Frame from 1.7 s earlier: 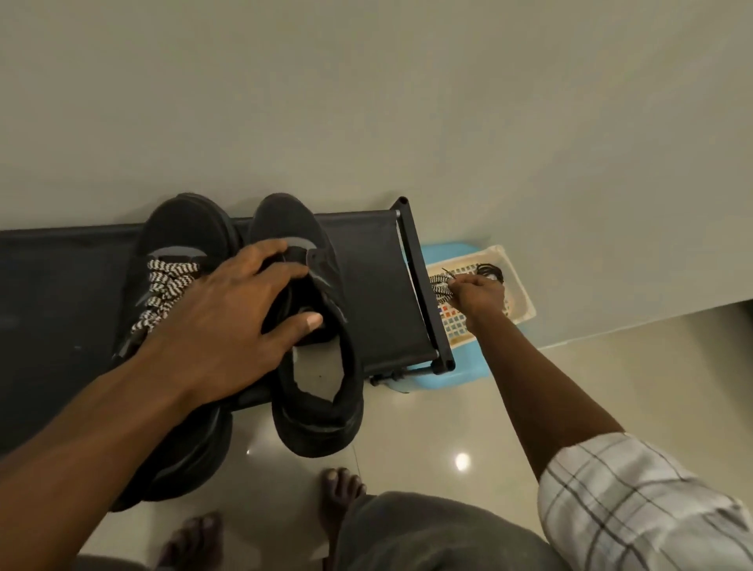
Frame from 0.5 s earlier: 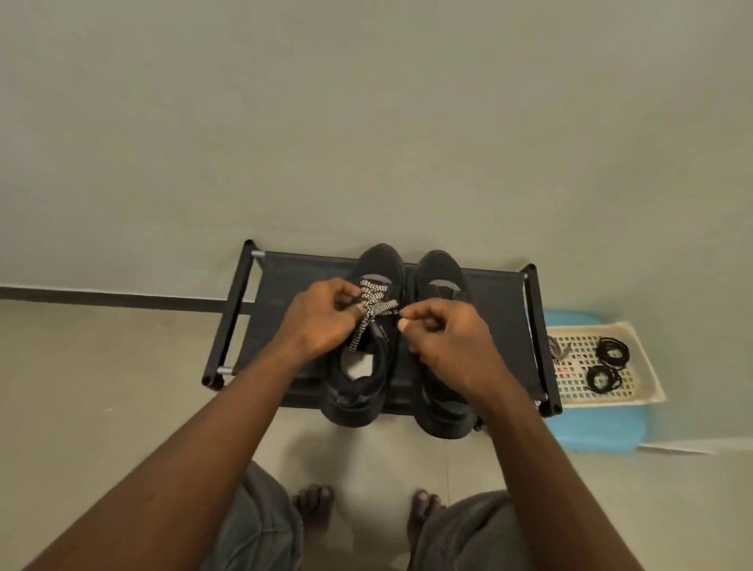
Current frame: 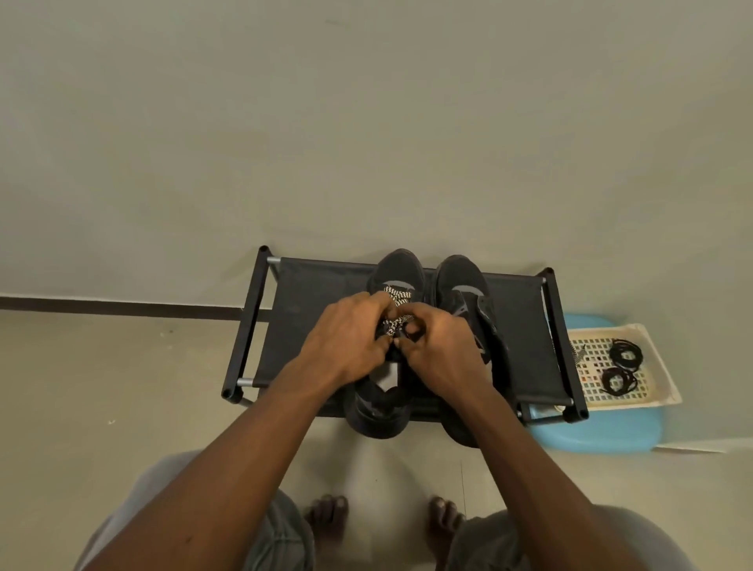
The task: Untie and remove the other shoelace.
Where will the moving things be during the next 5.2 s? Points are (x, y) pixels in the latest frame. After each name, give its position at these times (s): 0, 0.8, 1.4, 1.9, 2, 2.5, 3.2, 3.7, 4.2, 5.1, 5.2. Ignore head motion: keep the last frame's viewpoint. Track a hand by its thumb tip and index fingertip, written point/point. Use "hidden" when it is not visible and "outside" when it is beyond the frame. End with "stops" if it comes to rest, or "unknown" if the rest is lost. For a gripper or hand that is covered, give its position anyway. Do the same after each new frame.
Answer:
black-and-white striped shoelace: (395, 313) (402, 318) (407, 315) (400, 326) (404, 326) (407, 311) (391, 306) (392, 309) (390, 309) (402, 307) (403, 309)
left hand: (389, 339)/(391, 316) (387, 339)/(395, 317) (400, 332)/(393, 323) (384, 321)/(399, 308) (389, 319)/(404, 311) (385, 317)/(399, 305) (375, 263)/(382, 236) (305, 235)/(308, 234) (381, 342)/(374, 297) (389, 338)/(386, 302) (391, 338)/(385, 302)
right hand: (398, 335)/(395, 307) (482, 257)/(472, 254) (434, 320)/(434, 298) (402, 338)/(404, 319) (406, 334)/(403, 322) (409, 313)/(408, 322) (411, 318)/(419, 291) (466, 284)/(468, 261) (392, 340)/(406, 283) (424, 310)/(424, 316) (429, 307)/(431, 312)

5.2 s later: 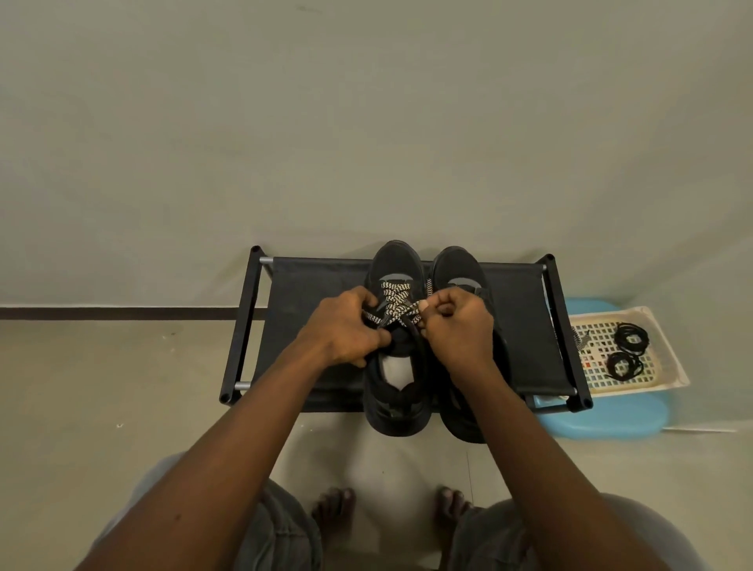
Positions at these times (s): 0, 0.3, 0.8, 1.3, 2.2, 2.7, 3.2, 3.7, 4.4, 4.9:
left hand: (385, 336)/(379, 299) (389, 338)/(376, 302) (390, 343)/(375, 308) (390, 341)/(374, 308) (387, 343)/(373, 309) (387, 343)/(372, 309) (385, 338)/(372, 306) (399, 322)/(397, 297) (368, 302)/(379, 286) (409, 314)/(400, 310)
right hand: (423, 302)/(425, 307) (396, 332)/(381, 306) (424, 292)/(416, 296) (403, 303)/(389, 304) (436, 272)/(433, 276) (403, 308)/(399, 296) (428, 296)/(407, 289) (398, 323)/(409, 304) (416, 324)/(423, 304) (413, 321)/(424, 307)

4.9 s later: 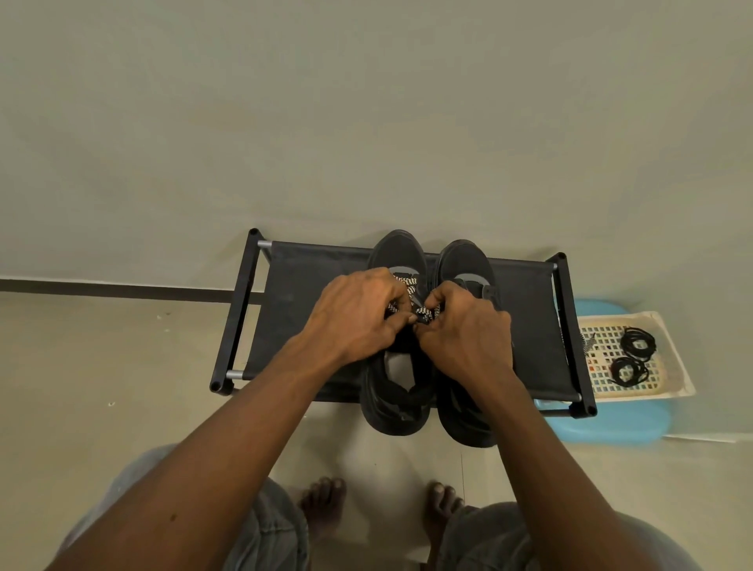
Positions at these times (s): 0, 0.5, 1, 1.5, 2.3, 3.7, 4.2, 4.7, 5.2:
left hand: (414, 311)/(404, 305) (359, 266)/(365, 274) (403, 318)/(405, 312) (344, 253)/(349, 258) (394, 325)/(387, 278) (397, 327)/(385, 282) (397, 327)/(383, 279) (401, 331)/(384, 279) (402, 332)/(383, 275)
right hand: (417, 318)/(430, 303) (417, 322)/(426, 302) (413, 325)/(422, 312) (416, 322)/(422, 307) (420, 323)/(421, 285) (403, 315)/(407, 295) (444, 278)/(442, 288) (402, 318)/(399, 294) (413, 295)/(414, 298)

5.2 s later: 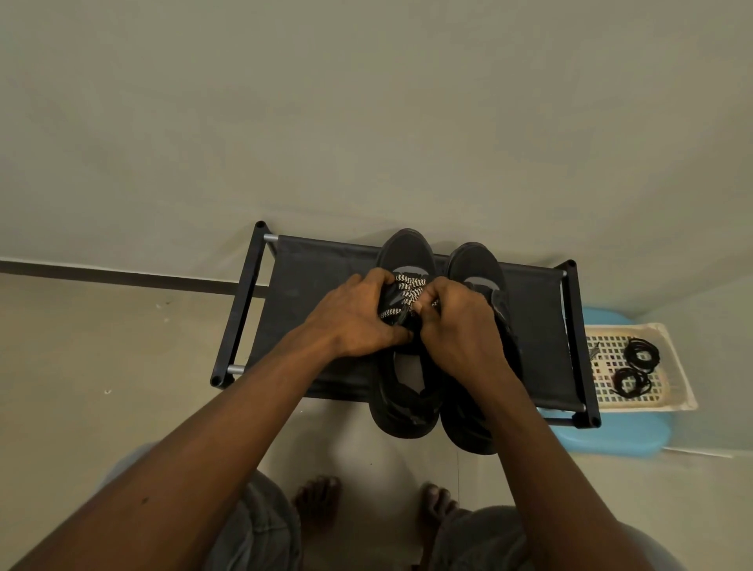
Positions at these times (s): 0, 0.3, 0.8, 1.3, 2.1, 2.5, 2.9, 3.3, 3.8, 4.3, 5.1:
black-and-white striped shoelace: (408, 294) (412, 295) (405, 294) (410, 295) (429, 304) (415, 294) (426, 297) (419, 292) (423, 297) (434, 297) (423, 297)
left hand: (409, 335)/(391, 275) (408, 335)/(391, 274) (409, 337)/(391, 276) (401, 334)/(385, 278) (415, 307)/(417, 291) (382, 287)/(385, 273) (425, 315)/(422, 298) (402, 280)/(401, 285) (424, 315)/(432, 286) (423, 306)/(420, 302) (411, 273)/(411, 277)
right hand: (423, 298)/(423, 301) (465, 282)/(459, 285) (412, 317)/(419, 295) (470, 283)/(469, 287) (429, 316)/(440, 295) (435, 316)/(442, 293) (439, 319)/(445, 296) (436, 321)/(442, 294) (437, 320)/(440, 298) (439, 320)/(442, 298) (440, 321)/(441, 307)

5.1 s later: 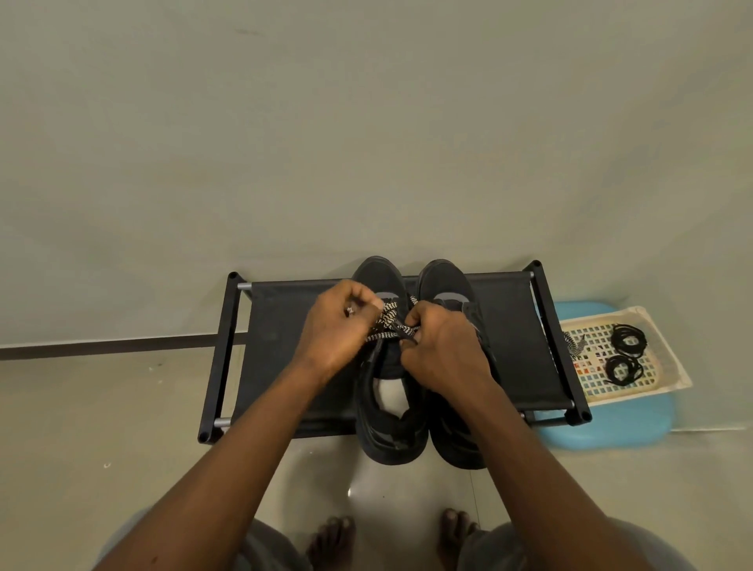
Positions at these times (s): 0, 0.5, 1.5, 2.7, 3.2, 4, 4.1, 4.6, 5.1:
black-and-white striped shoelace: (389, 321) (389, 319) (386, 318) (392, 317) (380, 318) (380, 319) (376, 318) stops
left hand: (373, 301)/(373, 304) (383, 324)/(380, 339) (363, 314)/(376, 317) (389, 327)/(386, 332) (351, 307)/(346, 315) (377, 344)/(367, 305) (377, 344)/(366, 302) (377, 338)/(363, 304) (384, 340)/(362, 308)
right hand: (409, 342)/(408, 328) (408, 343)/(405, 329) (408, 340)/(403, 329) (414, 339)/(412, 330) (405, 339)/(398, 319) (399, 339)/(397, 305) (391, 338)/(390, 302) (387, 315)/(390, 316) (391, 331)/(381, 317)

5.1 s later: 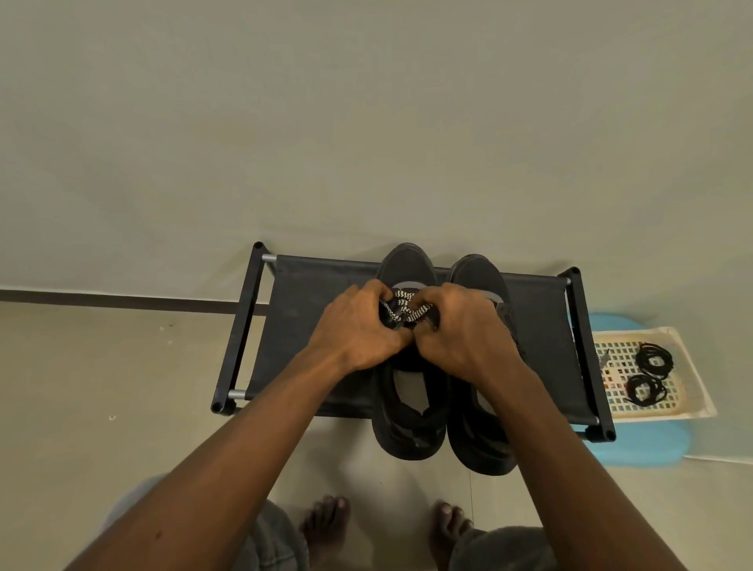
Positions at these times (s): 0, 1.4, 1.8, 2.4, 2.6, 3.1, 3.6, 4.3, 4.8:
black-and-white striped shoelace: (405, 308) (409, 306) (427, 308) (412, 308) (408, 307) (423, 308) (415, 308) (421, 306) (424, 309)
left hand: (417, 332)/(393, 296) (416, 329)/(385, 286) (418, 330)/(387, 285) (419, 328)/(387, 284) (419, 326)/(387, 285) (414, 329)/(386, 286) (418, 330)/(388, 289) (415, 325)/(410, 290) (410, 312)/(411, 298)
right hand: (425, 324)/(414, 308) (439, 296)/(434, 299) (480, 285)/(474, 272) (419, 320)/(420, 313) (423, 314)/(428, 313) (448, 307)/(431, 308) (445, 286)/(438, 279) (441, 300)/(441, 296) (422, 331)/(433, 300)

